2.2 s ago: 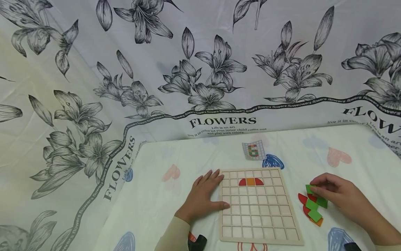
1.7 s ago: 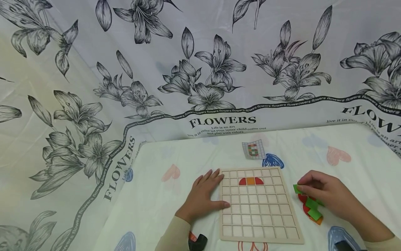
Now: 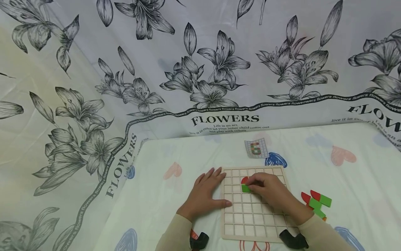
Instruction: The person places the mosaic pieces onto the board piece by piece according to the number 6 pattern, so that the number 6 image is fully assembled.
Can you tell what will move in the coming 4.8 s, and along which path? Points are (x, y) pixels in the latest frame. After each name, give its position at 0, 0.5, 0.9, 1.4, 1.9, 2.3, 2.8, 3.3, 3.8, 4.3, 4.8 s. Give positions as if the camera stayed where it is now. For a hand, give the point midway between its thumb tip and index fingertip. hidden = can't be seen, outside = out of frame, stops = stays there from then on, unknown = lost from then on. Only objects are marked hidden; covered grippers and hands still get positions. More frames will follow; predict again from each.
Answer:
green square tile: (320, 213) (320, 213) (320, 213) (320, 213) (320, 213) (320, 213) (320, 213) (320, 213) (319, 216) (318, 198) (318, 198)
right hand: (243, 187) (242, 188) (240, 186) (247, 173) (262, 167) (278, 165) (297, 169) (314, 176) (309, 195) (308, 198) (312, 194)

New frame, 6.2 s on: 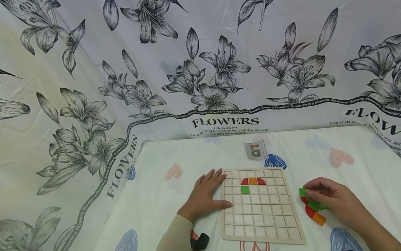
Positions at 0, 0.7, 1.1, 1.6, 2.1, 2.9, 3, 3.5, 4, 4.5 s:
green square tile: (304, 193) (276, 198) (256, 195) (246, 198) stops
right hand: (302, 192) (273, 196) (252, 194) (243, 196) (242, 197) (243, 191) (244, 190) (251, 184) (266, 180) (285, 180)

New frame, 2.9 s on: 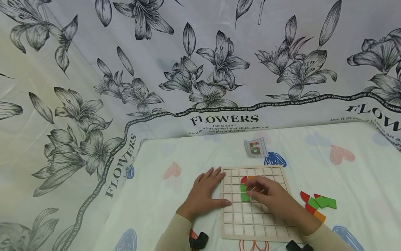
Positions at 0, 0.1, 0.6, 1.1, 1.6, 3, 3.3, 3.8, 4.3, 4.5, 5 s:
green square tile: (322, 202) (322, 202) (322, 202) hidden hidden (322, 199) (323, 202) (311, 196) (294, 191) (285, 190) (264, 193)
right hand: (242, 191) (243, 190) (250, 184) (265, 179) (285, 179) (313, 195) (313, 194) (309, 193) (290, 189) (282, 188) (261, 192)

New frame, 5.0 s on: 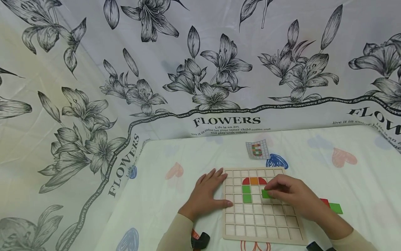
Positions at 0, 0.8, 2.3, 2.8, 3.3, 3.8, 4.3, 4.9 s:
green square tile: (266, 194) (249, 207) stops
right hand: (263, 192) (245, 206) (244, 199) (253, 186) (266, 177) (281, 174) (299, 178) (300, 196)

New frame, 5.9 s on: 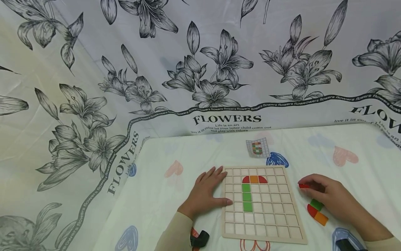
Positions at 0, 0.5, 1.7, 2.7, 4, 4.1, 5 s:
red quarter-circle tile: (303, 186) (300, 186) (268, 204) (249, 224) (249, 216) stops
right hand: (297, 189) (294, 189) (262, 205) (242, 219) (244, 210) (244, 210) (239, 213)

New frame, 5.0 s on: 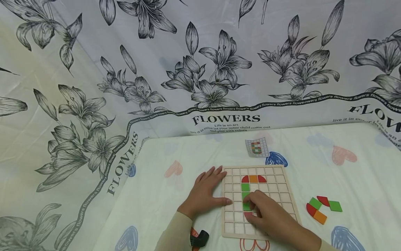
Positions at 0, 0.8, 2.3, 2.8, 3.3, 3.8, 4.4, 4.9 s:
green square tile: (336, 206) (336, 206) (336, 206) (336, 206) (336, 206) (335, 206) (337, 198) (325, 193)
right hand: (239, 213) (242, 202) (286, 177) (316, 175) (322, 184) (328, 204) (327, 197) (322, 193)

